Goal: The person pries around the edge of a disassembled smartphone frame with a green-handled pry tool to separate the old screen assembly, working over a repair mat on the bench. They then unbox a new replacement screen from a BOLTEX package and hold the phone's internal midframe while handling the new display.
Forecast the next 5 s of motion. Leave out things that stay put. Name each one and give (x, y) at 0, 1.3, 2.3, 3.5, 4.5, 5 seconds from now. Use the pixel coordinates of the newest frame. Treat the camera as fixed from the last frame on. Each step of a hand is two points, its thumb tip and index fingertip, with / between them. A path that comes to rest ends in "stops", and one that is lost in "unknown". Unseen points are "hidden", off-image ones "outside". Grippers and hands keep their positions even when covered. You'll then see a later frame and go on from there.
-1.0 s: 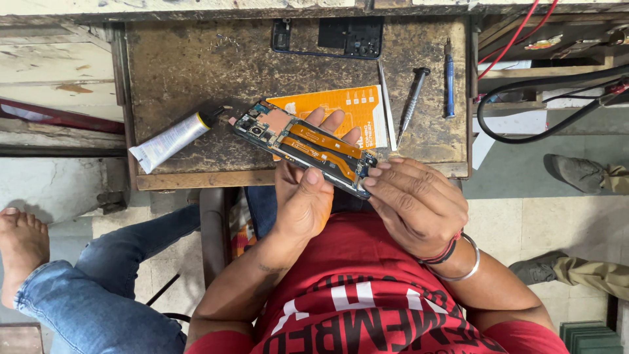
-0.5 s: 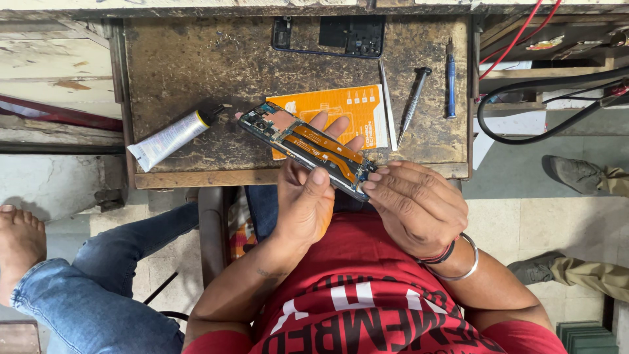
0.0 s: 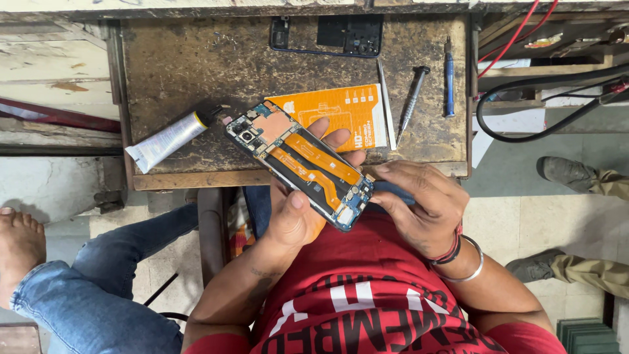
left hand: (301, 197)/(320, 122) (308, 209)/(324, 128) (306, 208)/(326, 130) (306, 208)/(323, 130) (314, 212)/(331, 129) (328, 209)/(326, 126)
right hand: (368, 196)/(383, 168) (369, 202)/(374, 186) (367, 197)/(374, 184) (367, 199)/(372, 182) (388, 193)/(398, 172) (372, 230)/(387, 168)

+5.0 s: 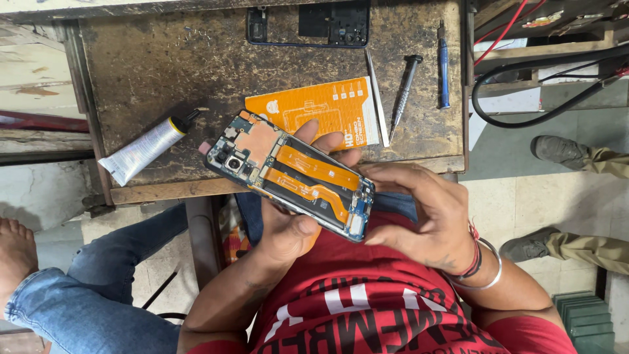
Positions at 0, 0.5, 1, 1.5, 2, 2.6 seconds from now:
opened smartphone with orange flex cables: (291, 174) (300, 167) (303, 162) (302, 160) (295, 162) (282, 166)
left hand: (314, 223)/(310, 127) (335, 222)/(300, 124) (334, 213)/(304, 124) (331, 207)/(301, 124) (326, 208)/(301, 126) (292, 206)/(298, 127)
right hand: (362, 237)/(376, 172) (352, 227)/(361, 156) (353, 224)/(363, 160) (352, 228)/(361, 162) (358, 238)/(360, 168) (359, 202)/(361, 183)

